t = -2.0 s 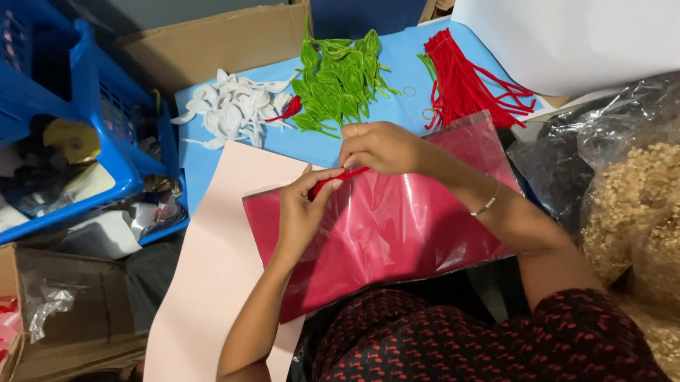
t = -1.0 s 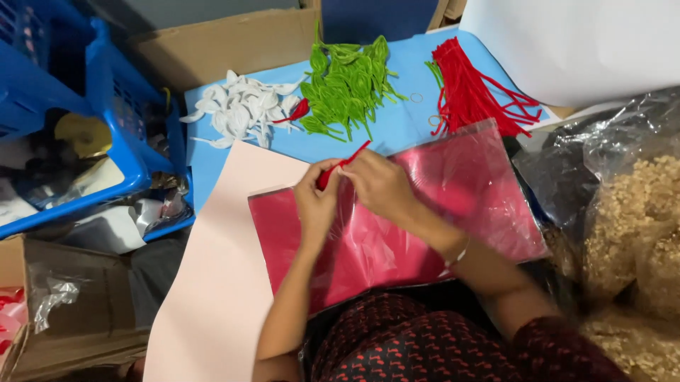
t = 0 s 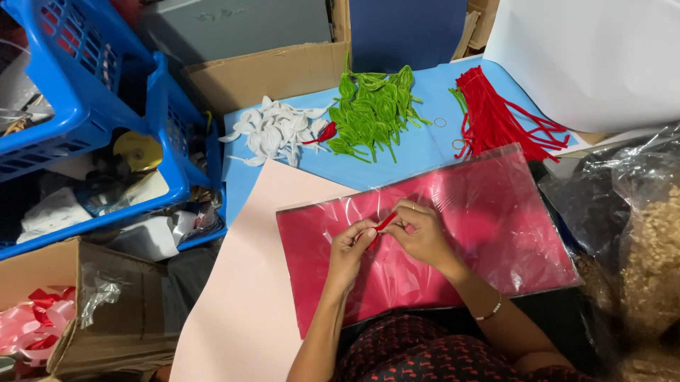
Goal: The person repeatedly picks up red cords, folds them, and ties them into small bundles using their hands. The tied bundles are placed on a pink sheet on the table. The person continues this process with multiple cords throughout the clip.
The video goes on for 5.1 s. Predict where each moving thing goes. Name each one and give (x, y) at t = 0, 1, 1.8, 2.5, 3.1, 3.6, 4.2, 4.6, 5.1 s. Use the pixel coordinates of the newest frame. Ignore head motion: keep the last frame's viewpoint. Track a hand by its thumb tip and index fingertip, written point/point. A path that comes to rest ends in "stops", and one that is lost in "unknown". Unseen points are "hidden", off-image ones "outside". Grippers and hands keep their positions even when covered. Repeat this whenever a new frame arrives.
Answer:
red pipe-cleaner petal: (375, 233) (390, 262) (382, 256) (366, 248) (372, 270) (370, 277) (378, 217) (386, 207) (384, 214)
left hand: (372, 231)/(375, 224) (388, 264)/(390, 256) (386, 244)/(386, 243) (381, 245)/(372, 231) (380, 255)/(377, 241) (381, 266)/(382, 246) (377, 217)/(370, 207) (384, 207)/(383, 190) (381, 216)/(382, 199)
right hand: (379, 225)/(392, 230) (390, 255)/(388, 250) (391, 246)/(387, 236) (389, 244)/(386, 241) (399, 257)/(386, 251) (389, 268)/(381, 260) (389, 237)/(389, 220) (393, 210)/(392, 203) (386, 205)/(388, 199)

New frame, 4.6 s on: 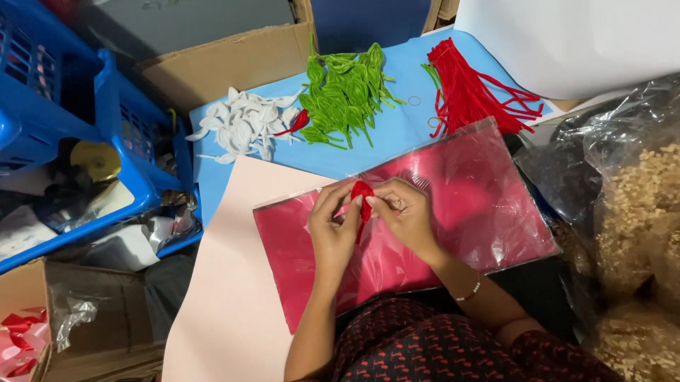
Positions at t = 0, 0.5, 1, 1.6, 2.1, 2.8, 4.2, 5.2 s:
red pipe-cleaner petal: (362, 197) (361, 204) (360, 206) (341, 200) (324, 198) (342, 196) (368, 202) (369, 205)
left hand: (359, 198)/(356, 181) (358, 207)/(358, 190) (358, 208)/(358, 192) (342, 205)/(334, 187) (330, 202)/(321, 188) (344, 200)/(336, 187) (360, 195)/(360, 189) (370, 203)/(370, 195)
right hand: (370, 199)/(368, 192) (363, 194)/(364, 188) (363, 194)/(363, 193) (354, 237)/(356, 220) (364, 231)/(363, 228) (367, 216)/(362, 203) (362, 186)/(362, 183) (370, 195)/(371, 190)

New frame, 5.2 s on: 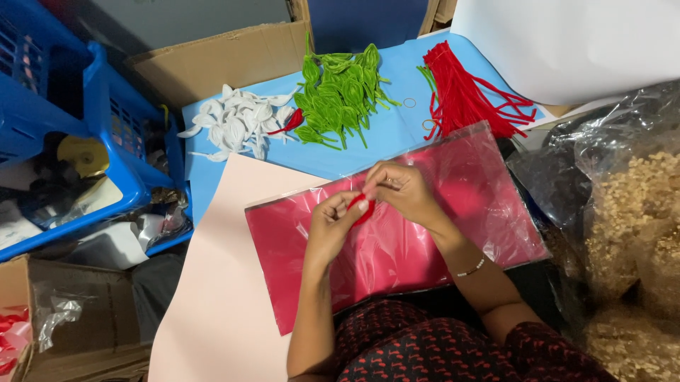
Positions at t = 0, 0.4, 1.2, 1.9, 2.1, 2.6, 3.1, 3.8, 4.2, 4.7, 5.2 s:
red pipe-cleaner petal: (362, 206) (362, 185) (365, 184) (365, 183) (365, 182) (370, 178) (370, 184) (361, 196) (340, 180) (346, 182) (343, 200)
left hand: (364, 204)/(363, 195) (357, 190)/(356, 178) (360, 190)/(360, 177) (361, 191)/(358, 179) (361, 189)/(358, 175) (361, 184)/(361, 166) (369, 203)/(368, 191) (364, 203)/(363, 195) (345, 194)/(341, 185) (349, 192)/(344, 179) (341, 190)/(346, 174)
right hand: (363, 196)/(365, 190) (366, 184)/(369, 176) (367, 188)/(368, 176) (368, 184)/(368, 173) (369, 181)/(370, 170) (368, 176)/(369, 163) (365, 185)/(364, 155) (368, 185)/(356, 184) (350, 205)/(351, 186) (358, 209)/(357, 214) (362, 222)/(360, 226)

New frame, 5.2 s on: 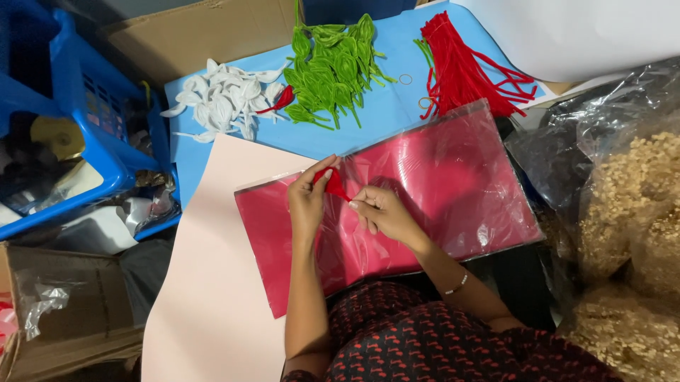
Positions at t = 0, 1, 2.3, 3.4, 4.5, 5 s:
red pipe-cleaner petal: (333, 183) (327, 168) (286, 88) stops
bundle of red pipe cleaners: (459, 67) (459, 67) (459, 67) (451, 59) (444, 44) (452, 68)
left hand: (331, 172)/(336, 155) (337, 177)/(325, 152) (344, 237)/(354, 223) (330, 284)/(336, 264) (321, 271)/(328, 251) (326, 255)/(336, 233)
right hand: (353, 205)/(351, 208) (349, 201)/(348, 205) (472, 41)/(469, 37) (468, 58)/(470, 52) outside outside

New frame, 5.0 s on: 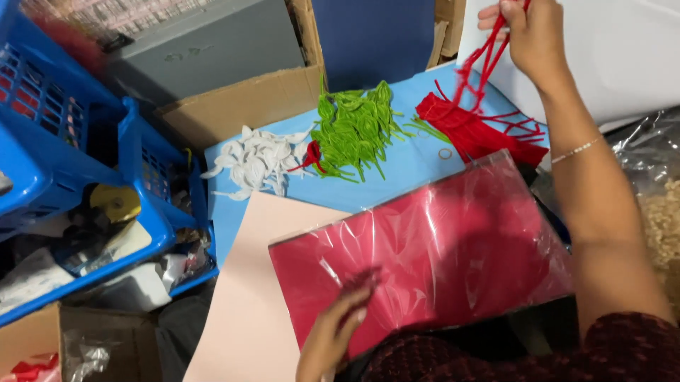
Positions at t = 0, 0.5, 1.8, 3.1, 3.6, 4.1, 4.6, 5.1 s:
bundle of red pipe cleaners: (473, 131) (487, 130) (488, 128) (471, 131) stops
red pipe cleaner: (492, 37) (495, 33) (539, 12) (381, 196) (385, 203) (370, 282) stops
red pipe cleaner: (499, 42) (493, 36) (529, 18) (400, 162) (399, 165) (396, 172) (425, 145) (338, 246)
red pipe cleaner: (504, 46) (503, 41) (536, 15) (407, 163) (407, 165) (400, 172) (427, 151) (352, 181)
left hand: (365, 311)/(373, 288) (444, 97)/(441, 62) (457, 125)/(460, 124) (347, 241)/(354, 230) (324, 266)/(352, 253) (350, 250)/(352, 226) (366, 255)/(358, 238) (318, 238)/(335, 238)
right hand: outside/(495, 6) (486, 20)/(484, 23) outside (393, 146)/(376, 146) (396, 148)/(379, 147) (386, 162)/(372, 161) (416, 161)/(404, 166) (377, 263)/(365, 265)

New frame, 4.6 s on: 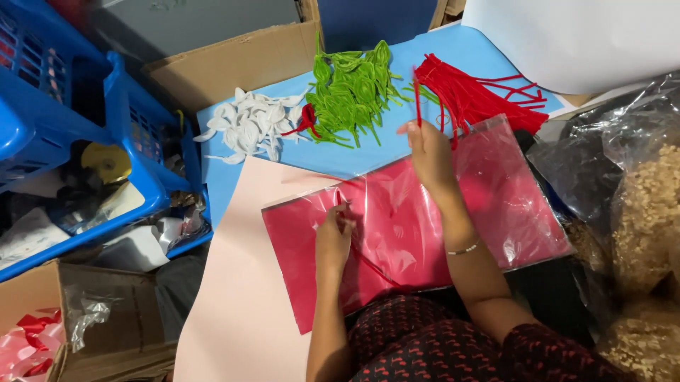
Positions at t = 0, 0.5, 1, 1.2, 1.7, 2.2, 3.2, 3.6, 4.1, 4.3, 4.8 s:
red pipe cleaner: (418, 111) (325, 212) (290, 236) (281, 237) (336, 192) (357, 179) (295, 207) (340, 221) (324, 240) (318, 243) (297, 245)
red pipe cleaner: (419, 117) (341, 147) (341, 147) (341, 147) (341, 147) (341, 147) (339, 146) (278, 174) (281, 221) (283, 198) (275, 235)
left hand: (355, 223)/(347, 206) (305, 204)/(322, 204) (238, 224)/(242, 215) (224, 228)/(227, 218) (266, 213)/(265, 201) (289, 204)/(288, 191) (258, 197)/(259, 188) (294, 175)/(312, 166) (300, 210)/(312, 221) (307, 208)/(311, 202) (270, 235)/(282, 228)
right hand: (407, 128)/(395, 134) (364, 230)/(352, 233) (368, 257)/(362, 260) (369, 255)/(365, 254) (421, 160)/(419, 167) (437, 146)/(443, 157) (381, 151)/(382, 150) (348, 173)/(353, 169) (337, 238)/(329, 224) (330, 242)/(323, 223) (338, 258)/(334, 266)

